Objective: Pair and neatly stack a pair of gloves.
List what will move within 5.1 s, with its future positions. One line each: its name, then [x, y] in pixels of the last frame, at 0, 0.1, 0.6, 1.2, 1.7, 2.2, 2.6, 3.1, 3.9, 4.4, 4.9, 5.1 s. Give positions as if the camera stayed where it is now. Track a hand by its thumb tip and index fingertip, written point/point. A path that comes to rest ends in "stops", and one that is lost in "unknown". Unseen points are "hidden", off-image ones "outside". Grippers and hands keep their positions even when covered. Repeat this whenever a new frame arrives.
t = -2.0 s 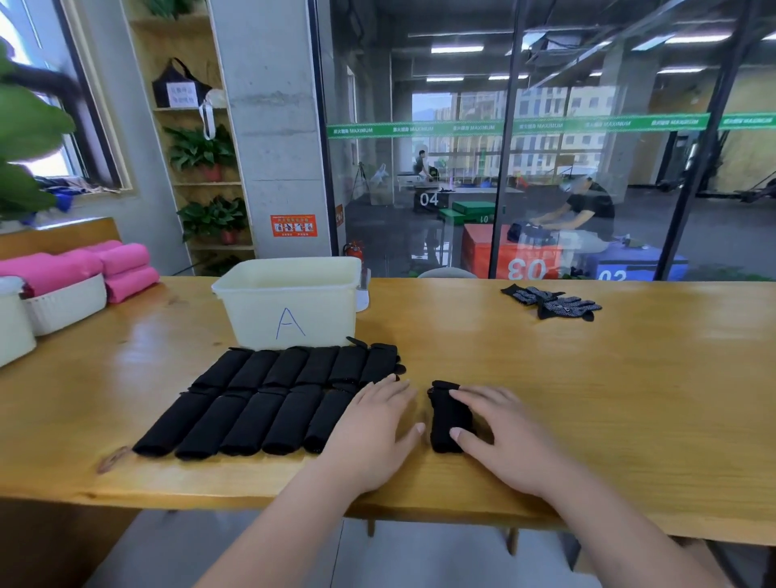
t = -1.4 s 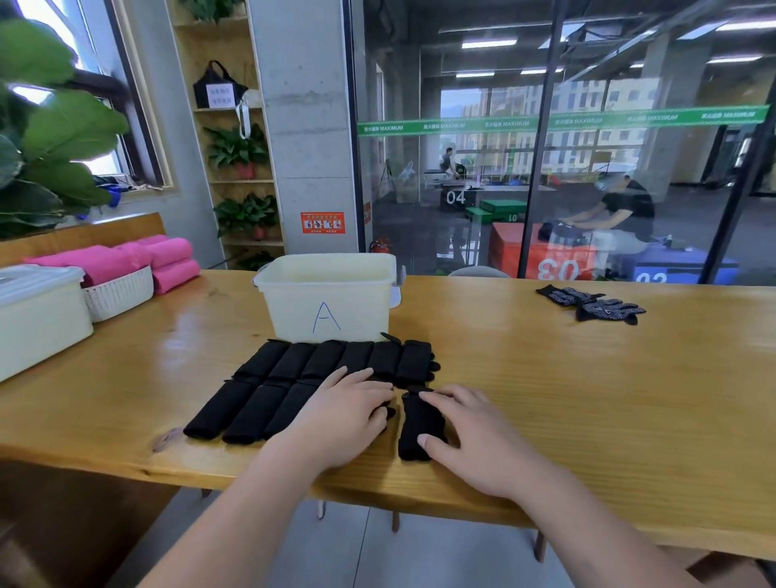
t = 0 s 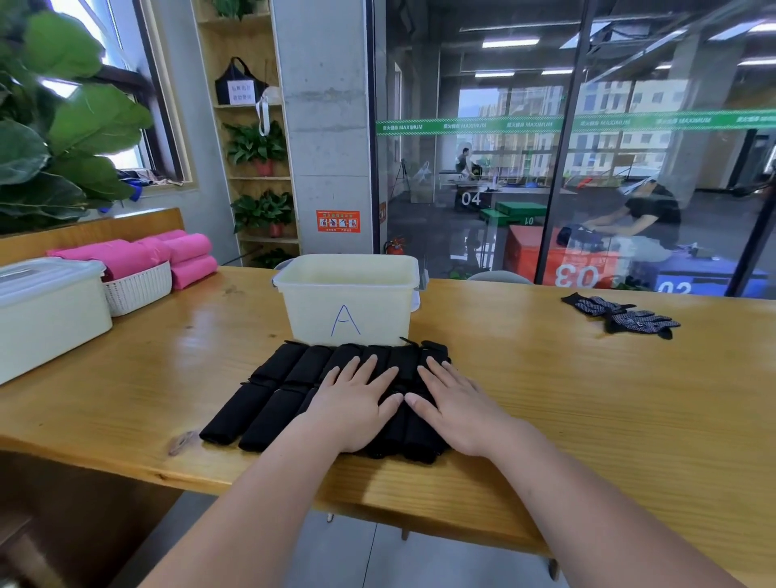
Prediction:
black glove with grip dots: [594, 306] [594, 306] [594, 306] [594, 306] [594, 306] [594, 306] [608, 307] [600, 325] [563, 372] [541, 384] [535, 389] [539, 384]
black glove with grip dots: [640, 324] [640, 324] [640, 324] [640, 324] [640, 324] [648, 320] [645, 325] [641, 343] [611, 384] [622, 387] stops
left hand: [397, 391]/[394, 362] [399, 385]/[394, 356] [482, 382]/[465, 353] [603, 403]/[578, 372] [592, 364]/[565, 341] [591, 364]/[563, 341] [590, 364]/[562, 340] [579, 356]/[558, 338] [544, 379]/[549, 350] [524, 379]/[528, 373] [511, 374]/[498, 353] [516, 366]/[512, 340]
right hand: [409, 394]/[422, 363] [415, 385]/[425, 356] [502, 370]/[507, 344] [624, 390]/[634, 367] [619, 345]/[633, 329] [579, 314]/[589, 305] [577, 322]/[590, 316] [578, 348]/[588, 334] [594, 415]/[562, 414] [597, 399]/[596, 389] [599, 398]/[601, 402] [598, 398]/[599, 403]

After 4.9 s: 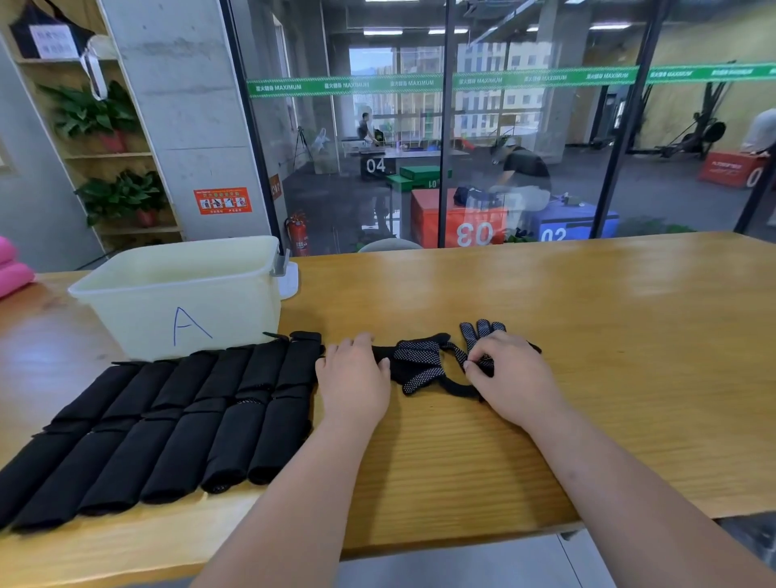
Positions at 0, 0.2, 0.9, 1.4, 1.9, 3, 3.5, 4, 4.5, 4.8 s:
black glove with grip dots: [410, 364] [412, 359] [394, 309] [403, 348] [397, 356] [391, 365] stops
black glove with grip dots: [485, 350] [486, 351] [479, 353] [479, 353] [469, 356] stops
left hand: [383, 353]/[371, 332] [386, 345]/[380, 316] [382, 257]/[389, 231] [423, 381]/[419, 363] [413, 364]/[411, 351] [435, 375]/[414, 343] [417, 344]/[394, 321] [421, 353]/[395, 328] [411, 359]/[412, 339] [415, 378]/[424, 361]
right hand: [468, 362]/[470, 366] [467, 362]/[469, 367] [469, 359]/[466, 363] [469, 361]/[465, 361] [465, 358]/[463, 341] [470, 356]/[474, 334] [436, 340]/[451, 317] [440, 348]/[456, 324] [473, 351]/[462, 340] [458, 365]/[456, 369]

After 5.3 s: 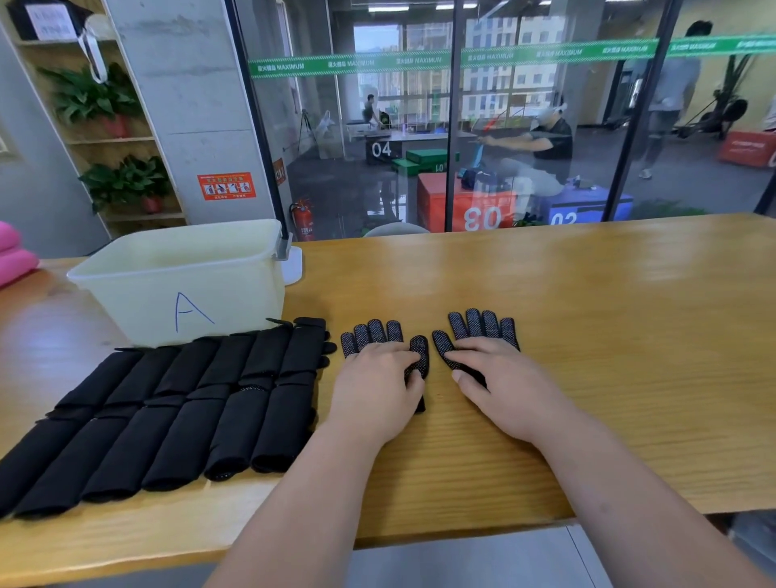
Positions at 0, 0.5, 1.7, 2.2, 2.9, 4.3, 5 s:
black glove with grip dots: [384, 354] [394, 363] [448, 360] [464, 347] [459, 353] [434, 341] [430, 348]
left hand: [414, 366]/[419, 350] [385, 355]/[384, 329] [412, 352]/[408, 330] [445, 379]/[426, 329] [429, 390]/[405, 330] [429, 384]/[391, 325] [430, 390]/[384, 322]
right hand: [456, 368]/[446, 347] [411, 380]/[438, 381] [477, 337]/[475, 330] [495, 330]/[509, 293] [495, 333]/[508, 306] [445, 372]/[432, 357] [446, 389]/[435, 380]

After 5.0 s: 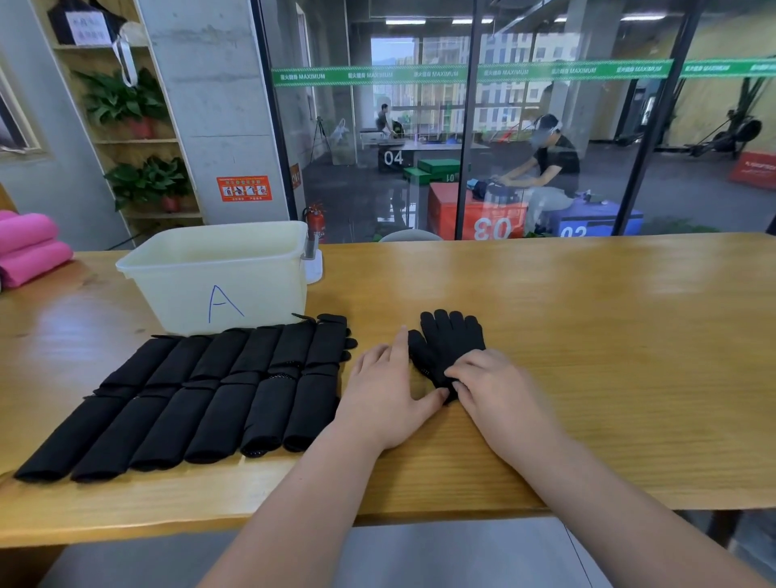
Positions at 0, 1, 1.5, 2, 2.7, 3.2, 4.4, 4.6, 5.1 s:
black glove with grip dots: [446, 347] [445, 350] [438, 350] [437, 348] [444, 366] [446, 360] [445, 350] stops
black glove with grip dots: [446, 356] [446, 356] [446, 356] [426, 339] [441, 361] [459, 358] [455, 348] [452, 348] [451, 352]
left hand: [447, 385]/[404, 320] [447, 380]/[418, 346] [446, 381]/[416, 346] [408, 357]/[396, 331] [410, 360]/[404, 328] [437, 374]/[419, 342] [432, 383]/[429, 374] [432, 383]/[429, 371] [439, 383]/[430, 368]
right hand: [461, 385]/[451, 376] [451, 355]/[440, 338] [422, 340]/[428, 317] [402, 332]/[417, 311] [413, 336]/[417, 314] [454, 375]/[452, 345] [459, 390]/[457, 379] stops

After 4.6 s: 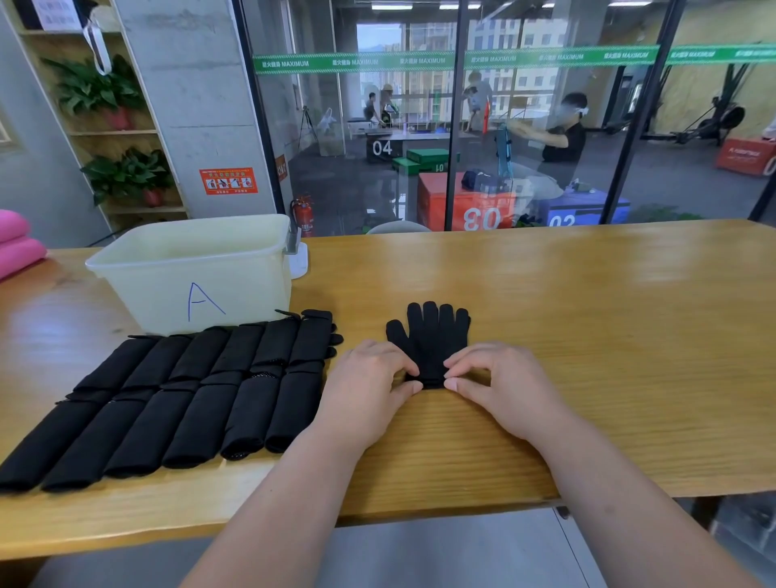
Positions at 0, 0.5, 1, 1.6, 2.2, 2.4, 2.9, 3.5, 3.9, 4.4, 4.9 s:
black glove with grip dots: [430, 344] [430, 346] [433, 348] [433, 354] [432, 347] [432, 351] [433, 361] [434, 361] [434, 358] [432, 366] [431, 356]
black glove with grip dots: [430, 348] [430, 350] [433, 351] [433, 358] [432, 351] [432, 353] [433, 363] [434, 363] [434, 359] [432, 366] [431, 356]
left hand: [419, 378]/[416, 366] [425, 378]/[416, 364] [413, 370]/[416, 360] [410, 368]/[415, 360] [415, 364]/[415, 349] [414, 369]/[419, 349] [412, 362]/[418, 342] [418, 374]/[414, 349] [410, 359]/[409, 333] [407, 352]/[404, 335] [428, 377]/[419, 336]
right hand: [448, 382]/[447, 380] [447, 379]/[447, 373] [448, 374]/[447, 361] [450, 369]/[447, 368] [453, 369]/[445, 349] [456, 364]/[448, 347] [455, 359]/[456, 339] [455, 377]/[441, 349] [458, 362]/[450, 329] [463, 349]/[466, 343] [438, 367]/[437, 332]

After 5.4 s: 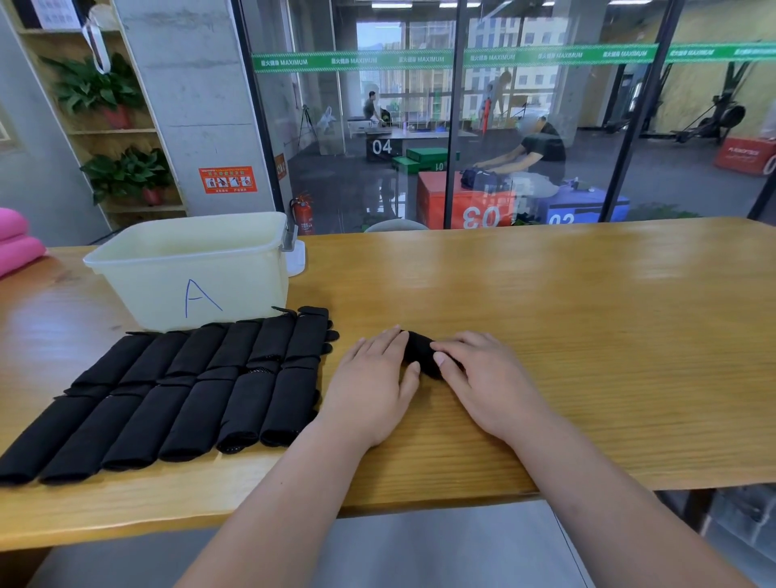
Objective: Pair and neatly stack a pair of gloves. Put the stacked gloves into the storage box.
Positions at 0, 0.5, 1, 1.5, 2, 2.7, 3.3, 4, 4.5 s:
black glove with grip dots: [423, 354] [420, 364] [398, 367] [336, 366] [326, 373] [329, 348] stops
black glove with grip dots: [423, 354] [420, 364] [398, 367] [336, 366] [326, 373] [329, 348] stops
cream plastic storage box marked A: [195, 272] [195, 272] [195, 272] [195, 272] [195, 272] [195, 272] [195, 272] [213, 262] [268, 255]
left hand: [413, 359]/[405, 327] [408, 359]/[406, 331] [382, 363]/[375, 329] [303, 363]/[298, 332] [307, 364]/[306, 331] [309, 372]/[307, 338] [285, 277]/[282, 256] [153, 248]/[125, 229] [202, 241]/[181, 232]
right hand: [440, 354]/[430, 345] [433, 365]/[425, 332] [410, 372]/[408, 337] [333, 360]/[343, 331] [317, 363]/[327, 329] [320, 367]/[324, 333] [290, 263]/[307, 259] [261, 233]/[280, 223] [319, 232]/[330, 216]

